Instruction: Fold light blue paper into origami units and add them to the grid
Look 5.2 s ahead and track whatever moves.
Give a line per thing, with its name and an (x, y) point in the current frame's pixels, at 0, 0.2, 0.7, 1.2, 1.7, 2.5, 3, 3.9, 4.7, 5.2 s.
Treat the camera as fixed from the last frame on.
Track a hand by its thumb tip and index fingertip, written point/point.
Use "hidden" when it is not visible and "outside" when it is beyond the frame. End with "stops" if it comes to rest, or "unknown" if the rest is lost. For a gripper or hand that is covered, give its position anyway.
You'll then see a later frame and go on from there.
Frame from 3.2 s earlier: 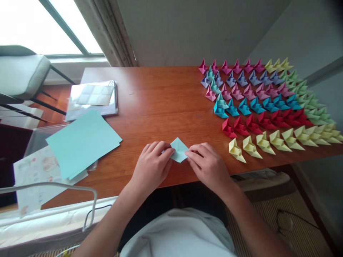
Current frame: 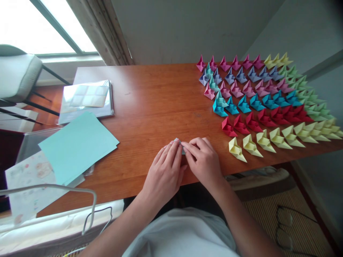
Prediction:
small folded light blue origami paper: (181, 148) (181, 149) (180, 148) (181, 148) (179, 147) (176, 147) (177, 147) (177, 148) stops
left hand: (183, 166)/(184, 146) (183, 166)/(184, 146) (183, 166)/(184, 147) (187, 169)/(183, 147) (184, 171)/(183, 154) (195, 181)/(183, 154) (200, 186)/(189, 154) (181, 182)/(171, 153) (160, 180)/(158, 157) (169, 162)/(170, 145)
right hand: (187, 148)/(180, 144) (186, 148)/(179, 143) (186, 148)/(178, 143) (186, 146)/(177, 141) (185, 147)/(179, 142) (187, 146)/(180, 143) (186, 147)/(178, 142) (196, 161)/(188, 151) (194, 161)/(185, 153) (188, 155)/(185, 147)

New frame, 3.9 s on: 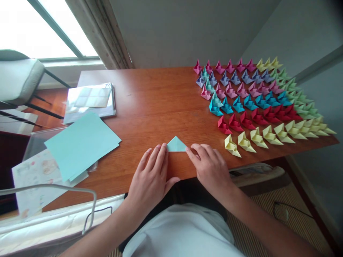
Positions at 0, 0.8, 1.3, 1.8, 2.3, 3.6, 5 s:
left hand: (180, 177)/(171, 150) (160, 175)/(158, 154) (169, 158)/(170, 142) (170, 154)/(170, 136) (177, 160)/(176, 141) (179, 153)/(176, 140) (182, 158)/(183, 141)
right hand: (194, 158)/(186, 148) (192, 158)/(184, 150) (186, 151)/(183, 145) (189, 151)/(187, 152) (192, 151)/(186, 148) (187, 156)/(185, 142) (187, 157)/(178, 148)

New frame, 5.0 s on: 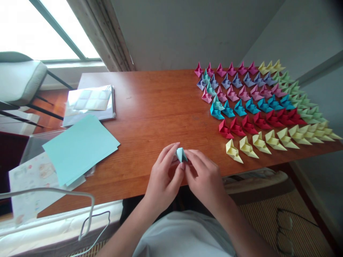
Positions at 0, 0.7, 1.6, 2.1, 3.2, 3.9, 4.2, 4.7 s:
small folded light blue origami paper: (181, 155) (180, 159) (184, 162) (184, 163) (185, 164) (189, 166) (188, 166) (181, 157)
left hand: (182, 164)/(183, 146) (173, 163)/(179, 147) (180, 168)/(181, 148) (177, 167)/(183, 154) (187, 171)/(185, 163) (188, 174)/(189, 180) (188, 173)/(187, 180) (183, 165)/(183, 170)
right hand: (188, 163)/(178, 153) (190, 161)/(182, 157) (195, 162)/(187, 158) (195, 162)/(186, 157) (190, 155)/(187, 157) (183, 160)/(184, 165) (180, 159)/(182, 162) (189, 154)/(190, 163)

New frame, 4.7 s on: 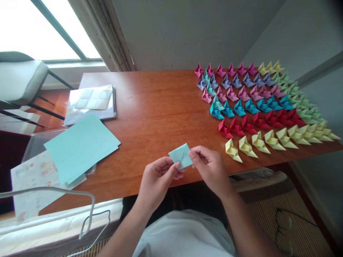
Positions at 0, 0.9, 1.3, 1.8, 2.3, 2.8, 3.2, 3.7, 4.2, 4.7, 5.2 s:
small folded light blue origami paper: (181, 156) (184, 161) (186, 169) (182, 161) (179, 156) (180, 155) (180, 154) (178, 156) (178, 154) stops
left hand: (183, 164)/(183, 169) (188, 167)/(185, 173) (183, 163)/(184, 168) (178, 160)/(179, 162) (171, 158)/(176, 150) (178, 159)/(184, 157) (181, 162)/(181, 156) (184, 178)/(182, 161) (189, 195)/(182, 163) (172, 166)/(179, 159) (176, 161)/(178, 160)
right hand: (189, 153)/(190, 162) (188, 150)/(187, 158) (185, 155)/(187, 163) (184, 154)/(183, 160) (184, 150)/(182, 153) (183, 152)/(176, 148) (183, 154)/(175, 147) (181, 153)/(175, 146) (183, 152)/(175, 144) (188, 162)/(183, 153) (188, 156)/(183, 151)

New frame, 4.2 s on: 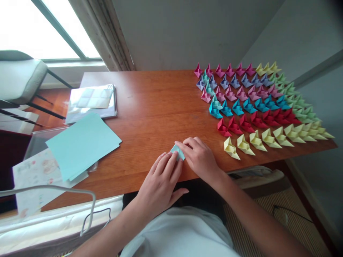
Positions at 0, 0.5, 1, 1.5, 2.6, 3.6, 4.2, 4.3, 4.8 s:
left hand: (188, 191)/(182, 161) (171, 164)/(179, 156) (176, 158)/(177, 158) (178, 158)/(179, 157) (174, 157)/(178, 157) (173, 157)/(178, 154) (168, 159)/(179, 155) (169, 160)/(179, 156) (172, 157)/(178, 156)
right hand: (182, 150)/(175, 143) (187, 160)/(183, 151) (188, 154)/(183, 149) (184, 153)/(177, 144) (186, 159)/(181, 153) (186, 159)/(183, 153) (187, 158)/(183, 153) (186, 158)/(183, 153) (188, 160)/(183, 158)

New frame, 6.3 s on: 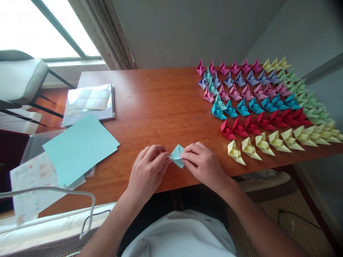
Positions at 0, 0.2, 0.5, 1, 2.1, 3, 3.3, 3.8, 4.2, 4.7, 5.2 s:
left hand: (169, 159)/(170, 158) (170, 159)/(171, 159) (170, 158)/(170, 159) (175, 158)/(178, 156) (175, 154)/(176, 157) (175, 151)/(176, 149) (176, 150)/(178, 149) (176, 150)/(177, 150) (179, 164)/(186, 153) (192, 173)/(186, 152) (202, 181)/(190, 153)
right hand: (182, 159)/(179, 160) (183, 159)/(179, 160) (182, 156)/(180, 159) (181, 153)/(182, 158) (189, 154)/(188, 158) (184, 148)/(186, 153) (183, 147)/(186, 152) (180, 144)/(187, 149) stops

